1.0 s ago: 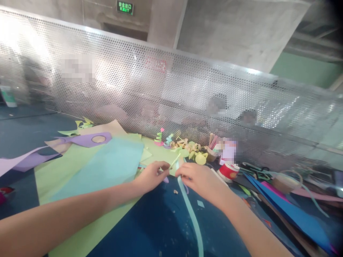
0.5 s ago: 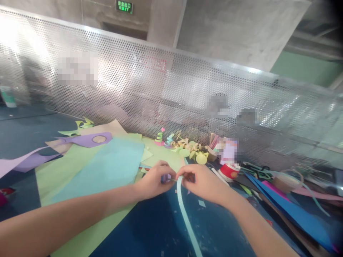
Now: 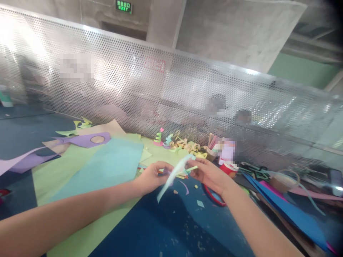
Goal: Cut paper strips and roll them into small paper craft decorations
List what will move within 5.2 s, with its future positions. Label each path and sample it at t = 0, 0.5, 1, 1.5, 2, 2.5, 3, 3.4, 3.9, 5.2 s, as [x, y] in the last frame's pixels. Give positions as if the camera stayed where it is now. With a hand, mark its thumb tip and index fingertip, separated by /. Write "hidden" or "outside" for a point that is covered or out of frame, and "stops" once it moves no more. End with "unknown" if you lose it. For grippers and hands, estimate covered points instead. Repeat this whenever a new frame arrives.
light blue paper strip: [173, 175] [176, 160] [175, 160] [188, 153] [194, 156] [205, 153] [218, 168] [222, 172] [223, 175] [238, 181]
yellow-green paper stick with purple round base: [183, 171] [183, 160] [182, 157] [180, 155] [181, 155] [180, 155] [181, 153] [181, 152] [181, 153] [181, 146]
left hand: [176, 177]/[176, 175] [178, 170]/[183, 158] [179, 166]/[184, 156] [177, 163]/[180, 158] [178, 164]/[181, 159] [176, 162]/[180, 157] [176, 161]/[180, 155] [176, 161]/[180, 155] [177, 162]/[183, 158] [177, 156]/[182, 157]
right hand: [187, 162]/[186, 163] [185, 156]/[185, 157] [186, 157]/[186, 160] [199, 147]/[198, 149] [201, 148]/[202, 146] [197, 156]/[194, 151] [188, 156]/[192, 156] [190, 156]/[192, 156] [189, 157]/[190, 155] [188, 162]/[192, 153]

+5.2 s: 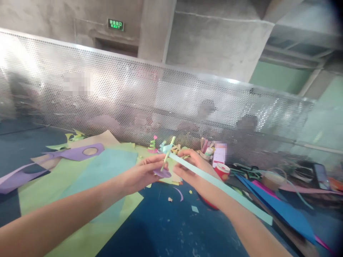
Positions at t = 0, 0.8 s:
light blue paper strip: [217, 183] [220, 198]
yellow-green paper stick with purple round base: [168, 154] [173, 164]
left hand: [165, 163]/[169, 164] [169, 172]/[175, 172]

